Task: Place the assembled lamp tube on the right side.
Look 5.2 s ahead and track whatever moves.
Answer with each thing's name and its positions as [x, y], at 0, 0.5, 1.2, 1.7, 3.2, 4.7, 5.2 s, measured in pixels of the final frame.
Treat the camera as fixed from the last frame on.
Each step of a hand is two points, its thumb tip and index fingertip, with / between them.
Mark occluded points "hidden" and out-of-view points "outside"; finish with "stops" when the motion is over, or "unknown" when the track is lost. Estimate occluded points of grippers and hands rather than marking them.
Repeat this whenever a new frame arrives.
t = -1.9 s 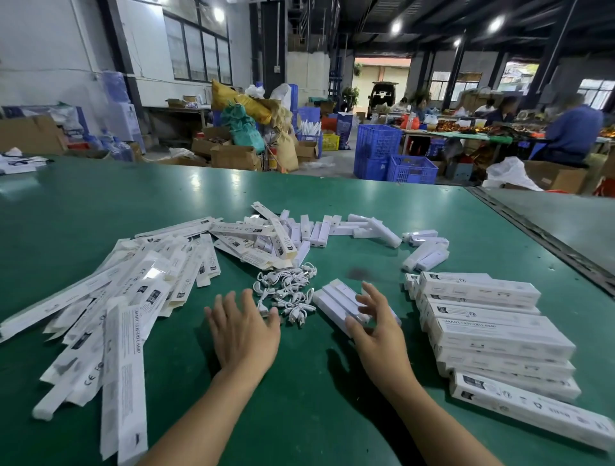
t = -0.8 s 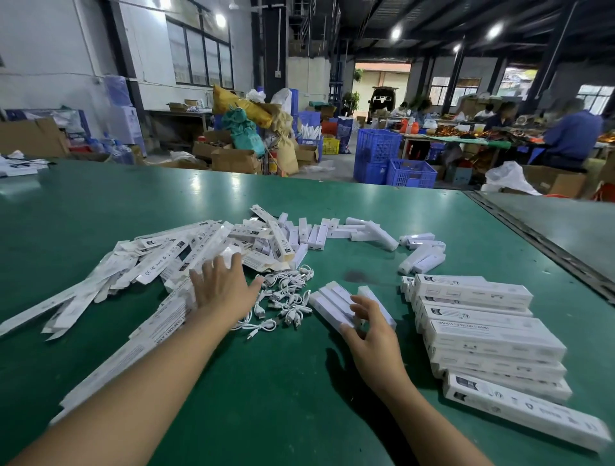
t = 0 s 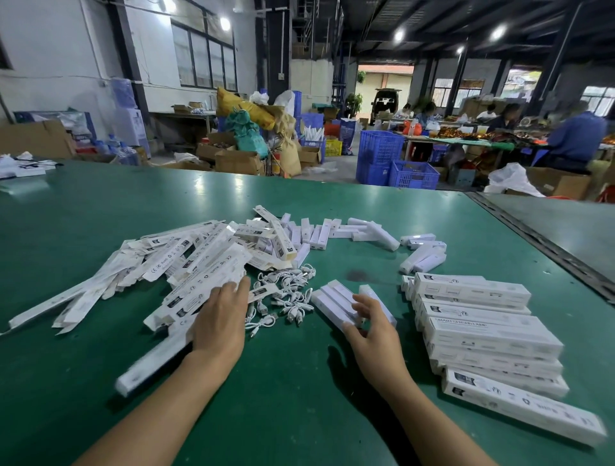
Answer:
long white printed carton: [187, 336] [205, 309] [346, 308] [326, 337] [343, 293] [318, 293] [325, 290]
long white printed carton: hidden [250, 303] [230, 306] stops
left hand: [228, 313]/[243, 271] [239, 292]/[255, 265] [334, 334]/[343, 334] [312, 295]/[317, 294] [357, 335]/[350, 292] [327, 312]/[324, 287] [325, 312]/[333, 295]
right hand: [345, 322]/[351, 296] [347, 320]/[351, 296] [363, 300]/[323, 302] [323, 344]/[311, 324] [358, 303]/[327, 302] [336, 340]/[327, 315] [337, 323]/[341, 305]

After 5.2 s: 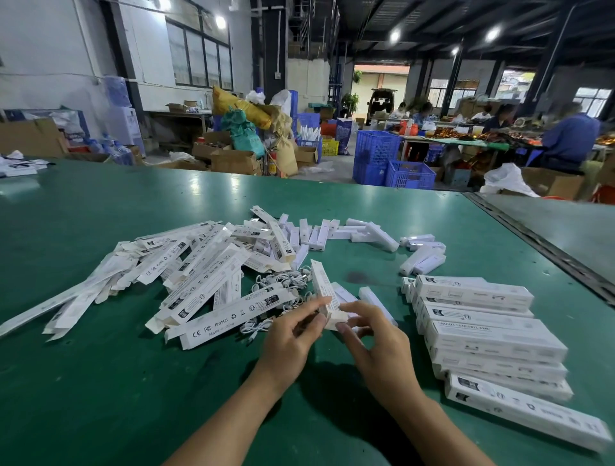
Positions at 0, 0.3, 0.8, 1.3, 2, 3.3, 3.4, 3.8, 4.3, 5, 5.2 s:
long white printed carton: [326, 293] [324, 290] [326, 288] [331, 289] [292, 301] [241, 289] [241, 287] [244, 284] [258, 284] [264, 296] [264, 294]
short white lamp tube: [331, 311] [331, 311] [331, 311] [331, 311] hidden [328, 309] [329, 309] [330, 312] [332, 312] [343, 305] [331, 307]
left hand: [326, 316]/[334, 298] [324, 315]/[332, 294] [338, 322]/[339, 301] [300, 290]/[314, 292] [308, 308]/[307, 306] [259, 286]/[262, 284] [261, 285]/[263, 281] [262, 284]/[262, 280] [271, 288]/[268, 288] [295, 301]/[290, 297] [299, 303]/[293, 294]
right hand: [339, 327]/[342, 309] [341, 327]/[338, 317] [341, 327]/[342, 324] [341, 333]/[355, 294] [333, 330]/[338, 310] [353, 321]/[351, 318] [352, 322]/[351, 318] [353, 323]/[349, 324] [358, 317]/[357, 315] [375, 306]/[375, 309] [357, 311]/[361, 306]

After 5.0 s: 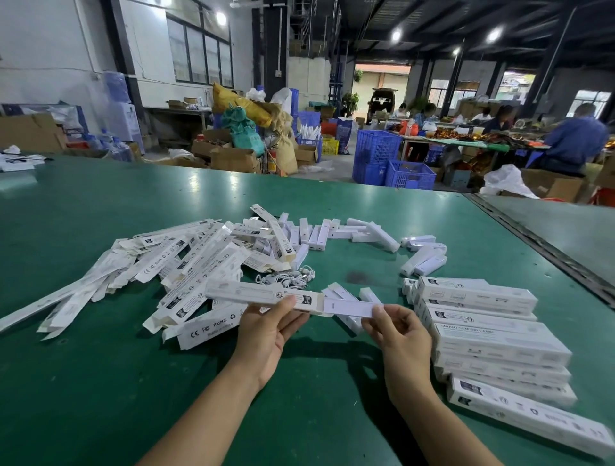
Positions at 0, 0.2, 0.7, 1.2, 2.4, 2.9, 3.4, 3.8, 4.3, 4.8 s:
long white printed carton: [264, 296] [264, 294] [285, 303] [291, 305] [224, 280] [229, 279] [248, 283] [267, 286] [270, 285] [292, 293]
coiled white cable: hidden hidden hidden hidden [302, 325] [328, 324] [339, 351] [341, 351] [342, 331] [341, 331]
left hand: [296, 301]/[290, 298] [300, 303]/[294, 295] [318, 313]/[316, 303] [330, 318]/[327, 308] [248, 284]/[226, 277] [250, 284]/[229, 276] [268, 288]/[248, 280] [287, 295]/[270, 285] [290, 296]/[274, 290] [317, 310]/[297, 296]
right hand: [376, 308]/[377, 310] [359, 312]/[362, 307] [343, 321]/[342, 320] [342, 314]/[336, 293] [302, 326]/[311, 321] [318, 321]/[320, 320] [327, 357]/[334, 358] [326, 365]/[331, 341] [337, 339]/[339, 323] [336, 332]/[353, 315]

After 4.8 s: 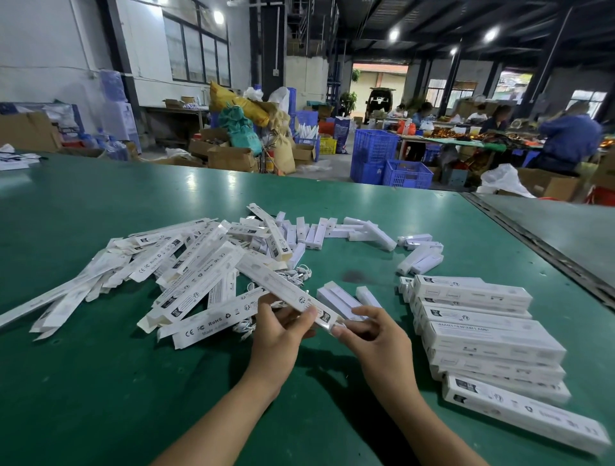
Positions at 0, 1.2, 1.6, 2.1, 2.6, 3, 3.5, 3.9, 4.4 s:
long white printed carton: [287, 292] [312, 289] [314, 293] [316, 302] [321, 304] [319, 294] [328, 299] [343, 283] [442, 291]
left hand: [313, 309]/[293, 295] [322, 308]/[315, 277] [334, 328]/[323, 283] [321, 319]/[326, 299] [322, 318]/[332, 305] [316, 318]/[331, 297] [336, 322]/[337, 304] [330, 316]/[344, 296] [271, 313]/[248, 272]
right hand: [331, 331]/[349, 314] [334, 336]/[345, 339] [339, 324]/[343, 327] [324, 351]/[327, 323] [332, 331]/[339, 316] [339, 327]/[337, 322] [338, 332]/[344, 331] [336, 325]/[324, 343] [380, 304]/[371, 317]

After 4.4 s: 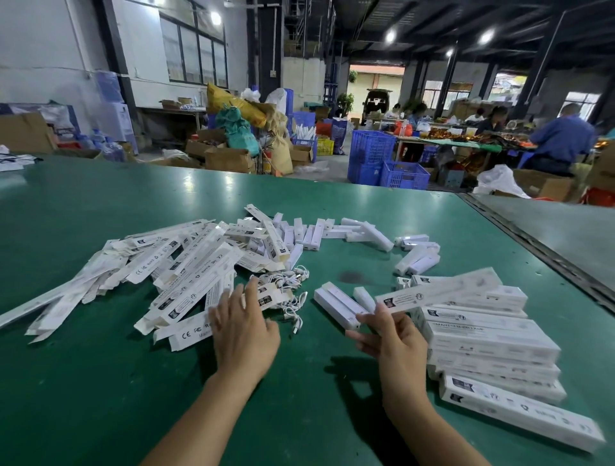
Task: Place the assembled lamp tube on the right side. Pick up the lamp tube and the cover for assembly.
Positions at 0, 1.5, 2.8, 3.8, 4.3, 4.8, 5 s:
long white printed carton: [438, 290] [470, 301] stops
long white printed carton: [223, 316] [272, 263] [335, 293] [333, 281] [318, 292] [321, 285] [316, 283]
left hand: [268, 314]/[245, 273] [271, 288]/[256, 254] [345, 344]/[333, 290] [330, 323]/[336, 291] [333, 317]/[338, 297] [326, 320]/[340, 297] [322, 319]/[337, 296]
right hand: [377, 303]/[369, 317] [356, 316]/[361, 297] [356, 311]/[327, 307] [339, 332]/[340, 305] [342, 342]/[333, 324] [339, 328]/[342, 311] [342, 329]/[339, 318]

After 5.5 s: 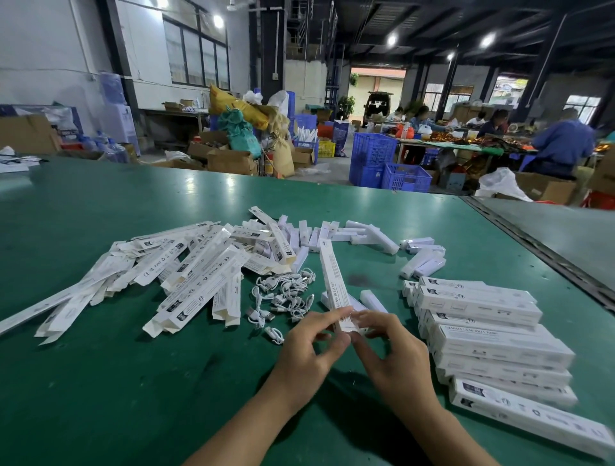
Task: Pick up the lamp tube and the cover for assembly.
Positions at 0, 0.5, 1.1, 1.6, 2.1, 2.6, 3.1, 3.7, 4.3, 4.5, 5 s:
long white printed carton: [336, 286] [348, 298] [321, 304] [289, 303] [261, 295] [250, 293] [264, 293] [282, 298] [296, 304] [286, 300] [273, 296]
left hand: [349, 333]/[356, 305] [321, 317]/[338, 311] [336, 341]/[321, 327] [298, 302]/[297, 301] [273, 291]/[272, 285] [264, 288]/[262, 282] [279, 292]/[281, 290] [292, 296]/[291, 292] [309, 304]/[309, 299] [301, 299]/[301, 295] [286, 296]/[285, 292]
right hand: [350, 337]/[358, 324] [355, 340]/[360, 299] [344, 337]/[344, 323] [348, 339]/[347, 319] [366, 326]/[370, 316] [362, 325]/[361, 318] [363, 320]/[371, 312] [361, 318]/[361, 300] [352, 328]/[355, 318] [356, 321]/[347, 300] [341, 317]/[340, 300]

